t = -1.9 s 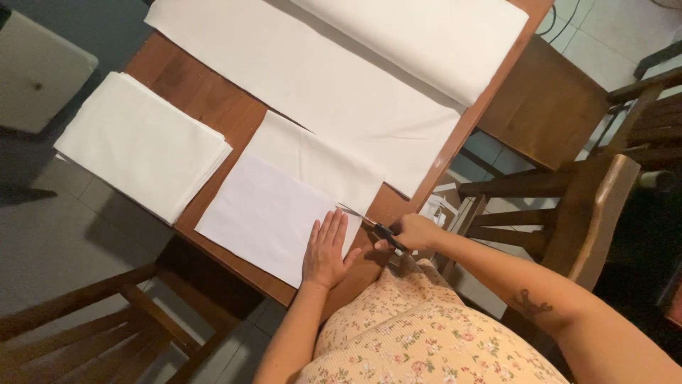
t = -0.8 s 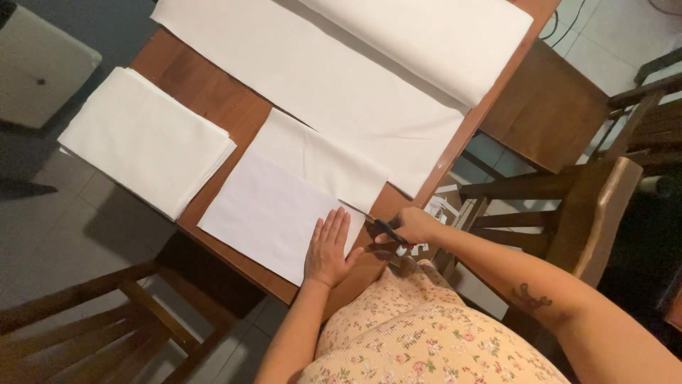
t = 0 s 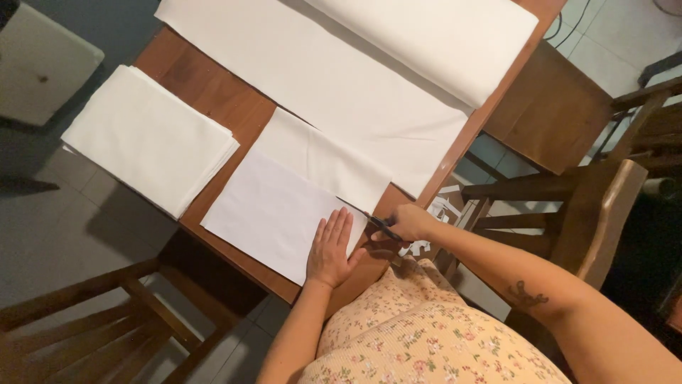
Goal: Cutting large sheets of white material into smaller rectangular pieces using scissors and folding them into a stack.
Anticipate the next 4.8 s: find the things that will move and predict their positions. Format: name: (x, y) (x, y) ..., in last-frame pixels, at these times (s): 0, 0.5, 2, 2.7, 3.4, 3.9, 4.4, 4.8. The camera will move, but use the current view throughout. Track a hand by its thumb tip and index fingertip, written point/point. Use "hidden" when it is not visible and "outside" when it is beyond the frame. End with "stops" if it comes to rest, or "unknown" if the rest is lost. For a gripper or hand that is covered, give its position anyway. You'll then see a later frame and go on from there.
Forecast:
scissors with red and black handles: (374, 220) (366, 215) (358, 213) (351, 210) (342, 205) (333, 200) (327, 196) (321, 193)
left hand: (366, 249)/(352, 214) (366, 250)/(351, 215) (370, 252)/(354, 220) (384, 250)/(370, 220) (378, 251)/(369, 226) (375, 251)/(368, 226) (383, 250)/(361, 234) (386, 249)/(358, 240)
right hand: (376, 235)/(395, 245) (375, 234)/(386, 241) (367, 230)/(377, 237) (358, 228)/(369, 232) (344, 220)/(359, 224) (336, 217)/(353, 219) (333, 212)/(347, 214) (330, 206)/(341, 208)

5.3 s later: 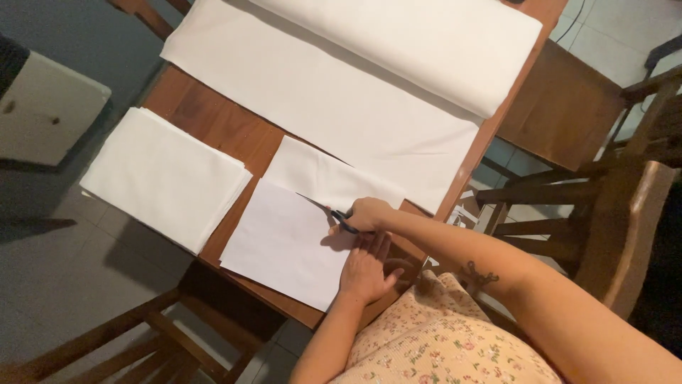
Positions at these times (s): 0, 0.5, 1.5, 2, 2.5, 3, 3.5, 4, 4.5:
scissors with red and black handles: (332, 212) (325, 209) (317, 204) (308, 202) (303, 198) (296, 195) (292, 193) (283, 189) (278, 185)
right hand: (339, 230)/(350, 231) (333, 224)/(349, 229) (321, 220)/(337, 222) (315, 215)/(330, 226) (311, 211)/(327, 220) (306, 207)/(324, 215) (297, 208)/(315, 211) (289, 203)/(310, 212) (283, 201)/(303, 210)

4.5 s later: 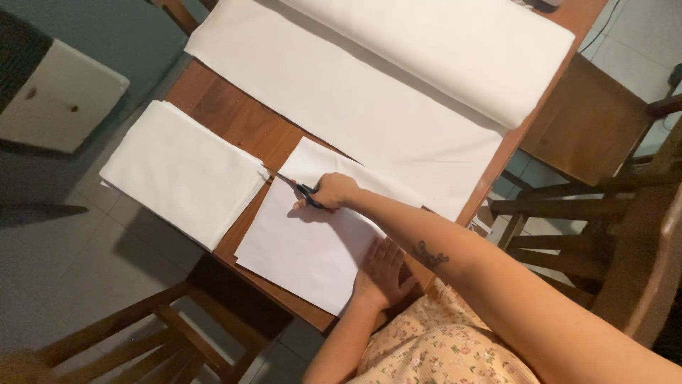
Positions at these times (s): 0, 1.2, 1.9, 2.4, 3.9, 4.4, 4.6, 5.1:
scissors with red and black handles: (299, 188) (401, 132) stops
white paper template sheet: (308, 243) (308, 243) (316, 250) (317, 251) (666, 332) outside outside outside
left hand: (418, 282)/(401, 252) (334, 279)/(303, 265) stops
right hand: (302, 203)/(321, 213) (352, 232)/(356, 223) (347, 237)/(361, 221) (346, 239)/(359, 222) outside/(679, 370) outside outside outside

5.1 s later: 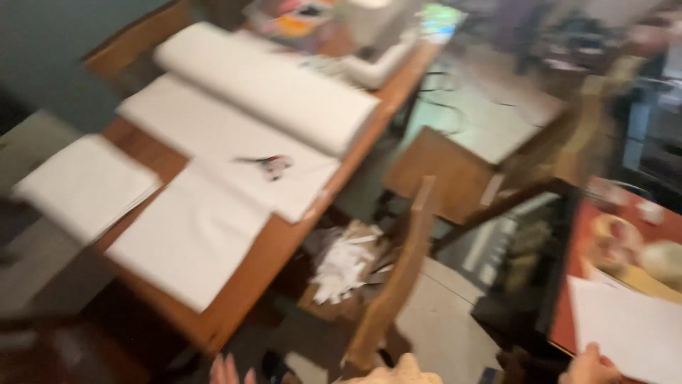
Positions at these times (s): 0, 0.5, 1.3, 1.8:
narrow white fabric strip: (226, 195) (226, 195) (194, 250) (162, 241)
left hand: (250, 356)/(228, 342) (212, 317)/(189, 297) (183, 313)/(181, 290) (174, 250)/(164, 233)
right hand: (597, 332)/(599, 340) (326, 293)/(326, 284) (225, 276)/(222, 273) (164, 231)/(164, 232)

